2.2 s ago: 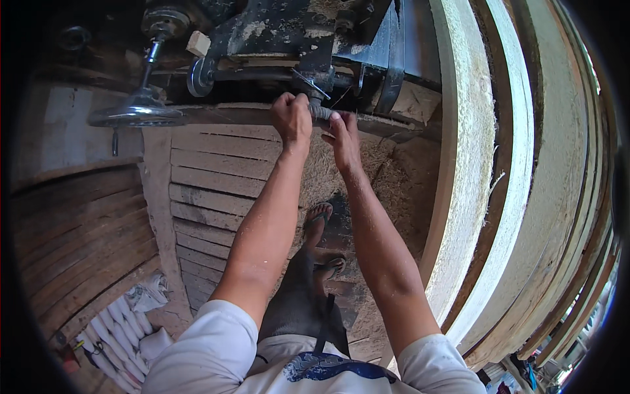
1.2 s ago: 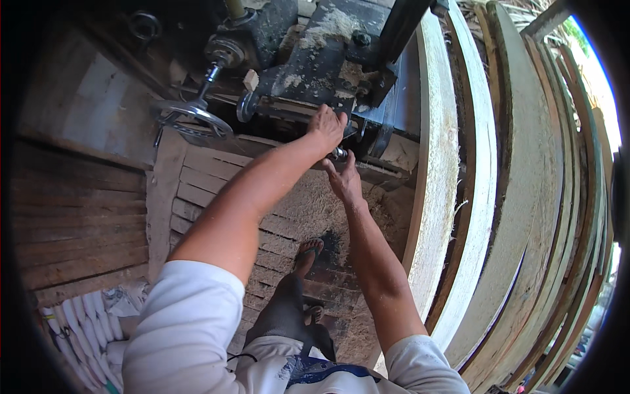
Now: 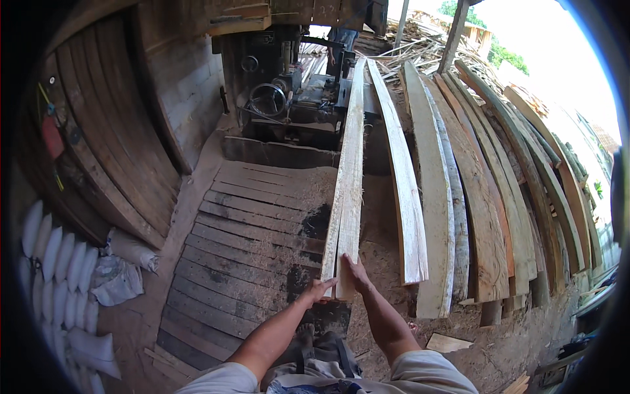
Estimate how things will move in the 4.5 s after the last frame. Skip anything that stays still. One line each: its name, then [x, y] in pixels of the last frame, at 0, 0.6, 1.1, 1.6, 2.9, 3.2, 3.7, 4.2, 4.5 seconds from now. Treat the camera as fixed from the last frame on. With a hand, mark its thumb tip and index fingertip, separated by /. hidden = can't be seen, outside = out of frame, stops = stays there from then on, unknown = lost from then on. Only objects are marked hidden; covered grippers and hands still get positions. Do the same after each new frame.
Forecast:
long pale plank with a split end: [349, 167] [342, 348] outside outside [313, 320] [322, 245] [334, 158] [337, 114] [342, 98]
left hand: [336, 280]/[334, 288] outside outside unknown
right hand: [345, 254]/[348, 252] outside outside outside [332, 378]/[329, 367] [335, 313]/[332, 308] [343, 220]/[345, 223] [347, 195]/[349, 188] [349, 168]/[351, 165]

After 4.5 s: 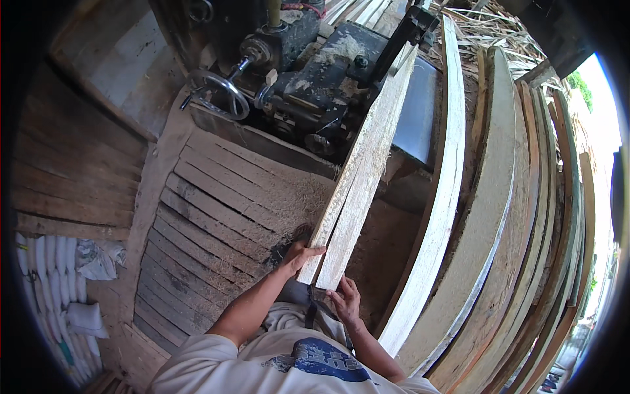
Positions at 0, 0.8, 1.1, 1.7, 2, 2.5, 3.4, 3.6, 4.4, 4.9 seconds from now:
long pale plank with a split end: [375, 143] [410, 69] [410, 69] [410, 69] [371, 139] [329, 321] outside outside outside outside
left hand: [324, 250]/[324, 247] [335, 211]/[329, 216] [313, 215]/[306, 221] [318, 247]/[309, 249] [330, 260]/[314, 248] outside outside outside outside outside
right hand: [327, 291]/[337, 275] [392, 145]/[390, 142] [357, 245]/[353, 243] [358, 289]/[361, 283] [358, 260]/[367, 252] [318, 376]/[296, 373] outside outside outside outside

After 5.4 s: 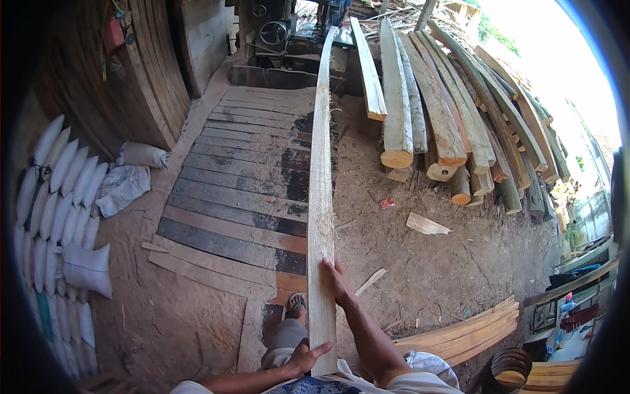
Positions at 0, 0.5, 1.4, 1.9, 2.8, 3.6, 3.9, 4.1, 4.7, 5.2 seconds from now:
long pale plank with a split end: [320, 187] [324, 165] [328, 105] [327, 83] [329, 57] [332, 47] [333, 41] [333, 41] [333, 41] [334, 67]
left hand: [330, 345]/[324, 341] [333, 320]/[328, 319] [335, 197]/[332, 204] [327, 145]/[324, 155] [329, 80]/[327, 90] [329, 46]/[326, 53] [319, 60]/[315, 66] [306, 73]/[300, 79] [317, 58]/[311, 62] [339, 84]/[337, 95]
right hand: [326, 260]/[332, 251] [328, 235]/[334, 231] [332, 145]/[334, 149] [327, 108]/[331, 112] [329, 66]/[330, 70] [333, 53]/[334, 56] [335, 50]/[338, 55] [336, 70]/[338, 74] [350, 107]/[352, 113] [352, 80]/[350, 87]

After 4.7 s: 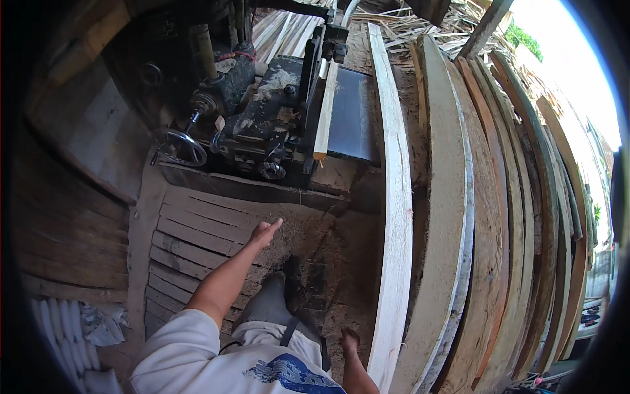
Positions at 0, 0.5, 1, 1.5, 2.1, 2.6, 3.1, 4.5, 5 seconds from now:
long pale plank with a split end: [326, 108] [321, 228] [307, 324] [294, 381] [275, 382] [281, 342] [287, 272] [307, 165] [313, 135]
left hand: [280, 219]/[268, 235] [318, 367]/[314, 362] [276, 367]/[277, 360] outside outside [281, 363]/[286, 360] [289, 258]/[297, 265] [292, 208]/[291, 214] [296, 175]/[308, 184]
right hand: [341, 329]/[344, 328] [349, 330]/[345, 323] outside outside outside outside outside [287, 260]/[299, 256] [308, 169]/[312, 169]

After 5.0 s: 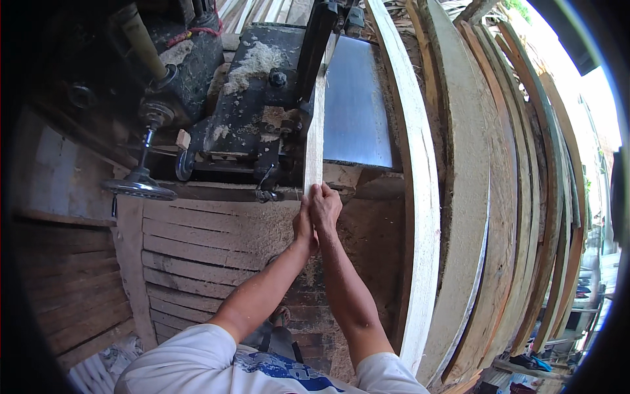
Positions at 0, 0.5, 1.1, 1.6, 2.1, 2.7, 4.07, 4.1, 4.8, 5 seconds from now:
long pale plank with a split end: [315, 133] [317, 65] [317, 65] hidden hidden hidden hidden hidden hidden hidden
long white plank with a knot: [421, 172] [421, 172] [455, 246] [426, 272] outside outside hidden hidden outside outside
left hand: [303, 200]/[319, 206] [345, 308]/[338, 310] [256, 318]/[252, 325] [319, 351]/[309, 347] outside/[332, 393] outside outside outside outside outside
right hand: [316, 187]/[320, 184] [298, 230]/[293, 222] [426, 338]/[429, 332] [399, 368]/[391, 367] [347, 386]/[342, 379] outside outside stops

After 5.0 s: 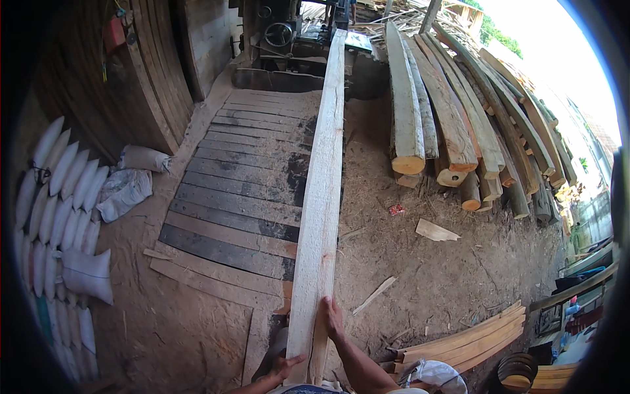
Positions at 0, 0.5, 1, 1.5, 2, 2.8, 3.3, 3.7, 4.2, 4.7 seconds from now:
long white plank with a knot: [323, 192] [329, 152] [329, 114] [332, 77] [335, 53] [338, 33] [337, 25] stops
left hand: [302, 357]/[299, 356] [307, 326]/[302, 327] [313, 270]/[311, 270] [320, 203]/[316, 209] [326, 143]/[324, 147] [336, 83]/[332, 92] [337, 59]/[335, 66] [326, 61]/[320, 67] [309, 78]/[302, 83] [320, 82]/[312, 88]
right hand: [328, 297]/[327, 290] [331, 262]/[331, 258] [334, 213]/[333, 214] [337, 158]/[335, 164] [339, 113]/[339, 120] [344, 71]/[343, 76] [344, 65]/[346, 68] [345, 51]/[345, 55] [350, 62]/[349, 66] [363, 74]/[365, 79]

